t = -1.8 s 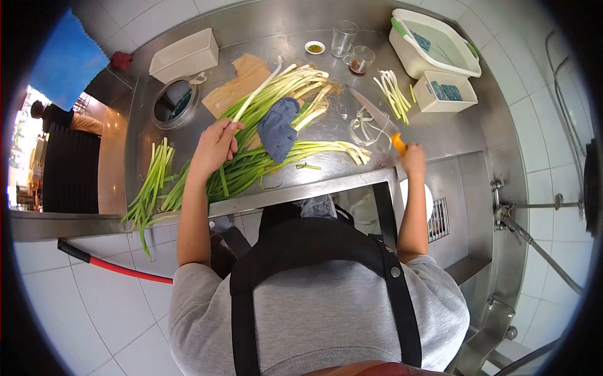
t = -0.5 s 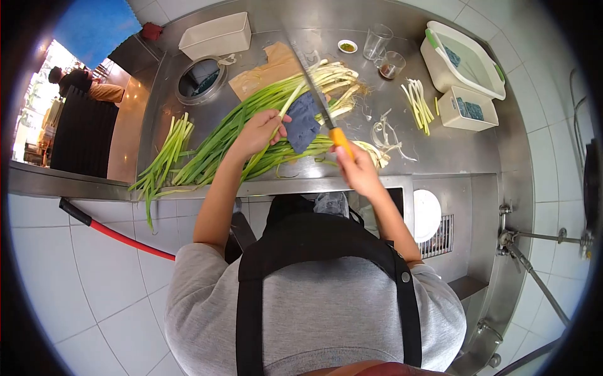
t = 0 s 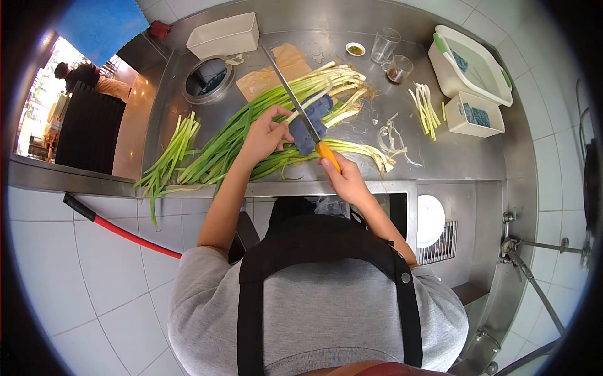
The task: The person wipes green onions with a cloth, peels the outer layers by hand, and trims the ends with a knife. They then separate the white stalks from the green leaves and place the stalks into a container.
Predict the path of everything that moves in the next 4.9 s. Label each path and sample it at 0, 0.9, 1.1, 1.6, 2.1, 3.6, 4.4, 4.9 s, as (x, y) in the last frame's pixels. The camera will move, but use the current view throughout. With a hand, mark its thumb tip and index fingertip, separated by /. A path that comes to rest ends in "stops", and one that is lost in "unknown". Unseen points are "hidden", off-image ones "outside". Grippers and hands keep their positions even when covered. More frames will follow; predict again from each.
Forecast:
knife with orange handle: (304, 115) (302, 121) (302, 121) (302, 113) (341, 121) (428, 197) (418, 144) (408, 138)
slender green onion: (301, 109) (305, 106) (304, 107) (323, 122) (445, 141) (445, 141) (445, 141) (444, 124)
cut green onion leaves: hidden hidden hidden (248, 166) (140, 157) (182, 158) hidden hidden
left hand: (287, 125)/(289, 116) (291, 123)/(298, 126) (290, 123)/(295, 130) (308, 139)/(308, 136) (181, 109)/(178, 112) (406, 177)/(400, 174) (326, 158)/(327, 159) (288, 169)/(289, 169)
right hand: (323, 163)/(321, 162) (322, 168)/(322, 167) (321, 168)/(323, 168) (315, 151)/(316, 156) (348, 150)/(339, 160) (413, 230)/(407, 234) (419, 169)/(429, 164) (440, 141)/(445, 141)

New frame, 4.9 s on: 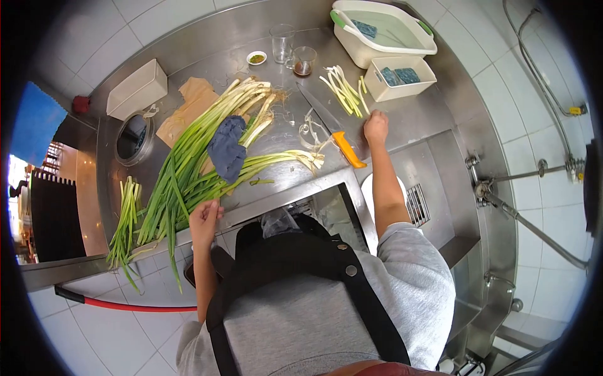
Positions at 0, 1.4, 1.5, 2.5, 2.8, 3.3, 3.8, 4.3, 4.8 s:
blue-gray cloth: (227, 148) (226, 138) (261, 131) (288, 163) (241, 155) (252, 131) (220, 165) (247, 128) (258, 135)
slender green onion: (363, 99) (343, 83) hidden hidden hidden hidden hidden hidden hidden
green onion with tapered white stalk: hidden hidden hidden (246, 121) (246, 134) (158, 151) (210, 161) (217, 161) (192, 158)
left hand: (215, 204)/(218, 203) (219, 147)/(215, 135) (242, 138)/(243, 123) (239, 133)/(238, 129) (237, 159)/(234, 147) (152, 188)/(154, 185) (204, 183)/(203, 182) (204, 189)/(202, 188) (183, 194)/(182, 192)
right hand: (367, 116)/(373, 114) (252, 151)/(256, 122) (271, 119)/(255, 123) (300, 146)/(281, 143) (241, 134)/(237, 136) (258, 106)/(243, 115) (217, 140)/(212, 147) (249, 98)/(241, 101) (250, 118)/(259, 118)

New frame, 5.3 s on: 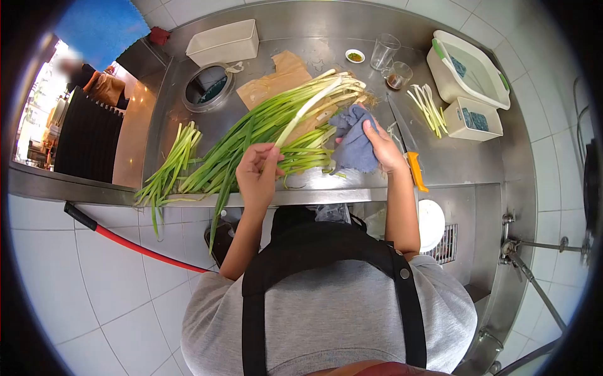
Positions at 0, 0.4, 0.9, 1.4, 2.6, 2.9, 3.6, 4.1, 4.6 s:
knife with orange handle: (406, 144) (406, 144) (406, 144) (407, 142) (321, 132) (317, 136) (395, 154) (435, 197) (430, 199)
blue-gray cloth: (355, 138) (323, 137) (325, 117) (315, 158) stops
green onion with tapered white stalk: (298, 117) (321, 127) (306, 119) (271, 96) (332, 123) (334, 119) (339, 111) (342, 107) (441, 123)
cut green onion leaves: hidden hidden hidden hidden (256, 181) (177, 167) (193, 163) hidden hidden
left hand: (277, 151)/(276, 148) (309, 148)/(309, 146) (298, 148)/(305, 154) (264, 123)/(277, 128) (316, 141)/(314, 140) (229, 111)/(227, 112) (313, 127)/(311, 125) (331, 122)/(331, 115) (438, 128)/(430, 119)
right hand: (365, 120)/(353, 113) (327, 119)/(322, 120) (331, 94)/(324, 94) (409, 165)/(422, 166) (337, 170)/(344, 173) (337, 169)/(344, 171) (396, 189)/(396, 193) (424, 233)/(418, 236) (423, 233)/(418, 238)

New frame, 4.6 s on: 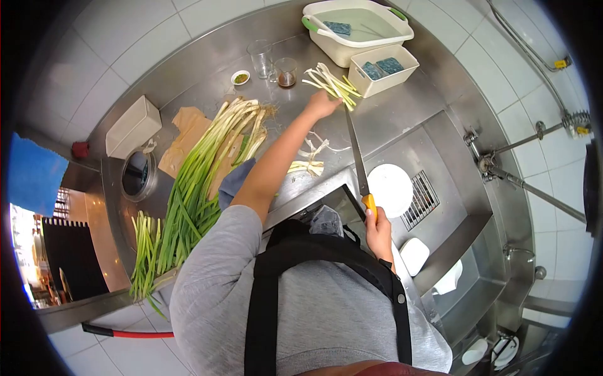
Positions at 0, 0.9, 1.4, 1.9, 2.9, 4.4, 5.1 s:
knife with orange handle: (361, 174) (317, 127) (317, 134) (326, 126) (362, 154) (332, 159) (335, 155)
blue-gray cloth: (235, 183) (235, 183) (240, 190) (247, 196) (241, 195) stops
green onion with tapered white stalk: (337, 95) (320, 93) hidden hidden hidden hidden hidden
bunch of onion peel scraps: (317, 148) (317, 148) (317, 148) (317, 148) (161, 140) hidden hidden
left hand: (340, 101)/(330, 96) (217, 208)/(218, 205) (260, 192)/(255, 176) (242, 179)/(236, 164) (161, 141)/(160, 138) (141, 173)/(138, 161) (134, 172)/(128, 176)
right hand: (371, 210)/(370, 216) (329, 141)/(339, 143) (329, 153)/(339, 146) (336, 143)/(345, 134) (366, 187)/(373, 183) (339, 186)/(346, 182) (346, 185)/(356, 178)

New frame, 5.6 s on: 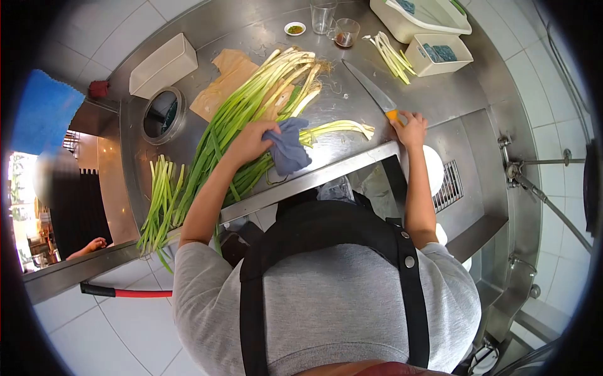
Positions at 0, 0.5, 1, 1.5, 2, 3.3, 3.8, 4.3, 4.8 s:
blue-gray cloth: (289, 145) (385, 115) (367, 136) (355, 139) (307, 126) (342, 112) (321, 112) (322, 107) (380, 66)
thick curved green onion: (325, 128) (328, 128) (312, 126) (301, 104) (307, 94) (337, 108) (313, 90) (319, 83) (315, 126)
left hand: (273, 146)/(280, 133) (324, 123)/(320, 122) (312, 122)/(307, 119) (292, 122)/(281, 96) (287, 111)/(286, 105) (252, 105)/(246, 93) (295, 111)/(295, 125) (301, 112)/(302, 134) (295, 144)/(289, 167)
right hand: (394, 122)/(405, 114) (425, 108)/(387, 83) (405, 126)/(370, 107) (387, 123)/(352, 110) (309, 113)/(298, 108) (334, 103)/(345, 87) (315, 122)/(311, 109) (316, 92)/(310, 89) (385, 45)/(378, 41)

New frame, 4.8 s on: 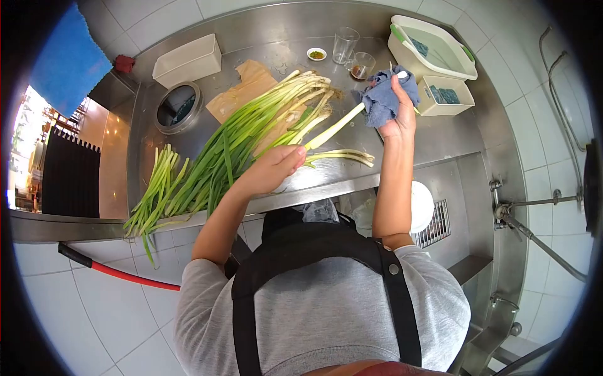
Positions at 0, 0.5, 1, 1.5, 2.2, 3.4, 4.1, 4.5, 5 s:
blue-gray cloth: (387, 97) (400, 101) (413, 106) (320, 142) (415, 94) (320, 164) stops
thick curved green onion: (325, 136) (321, 149) (302, 130) (315, 132) (267, 148) (293, 146) (313, 148) (317, 147) (312, 148)
left hand: (304, 150)/(294, 170) (295, 163)/(283, 183) (286, 150)/(286, 167) (302, 151)/(306, 152) (252, 174)/(252, 194) (274, 172)/(270, 189) (293, 171)/(285, 190) (294, 172)/(286, 191) (291, 174)/(283, 184)
right hand: (395, 78)/(390, 74) (402, 85)/(397, 80) (425, 93)/(412, 86) (310, 130)/(308, 127) (420, 79)/(416, 76) (407, 74)/(403, 71) (335, 110)/(327, 114) (344, 108)/(339, 111) (341, 113)/(338, 117)

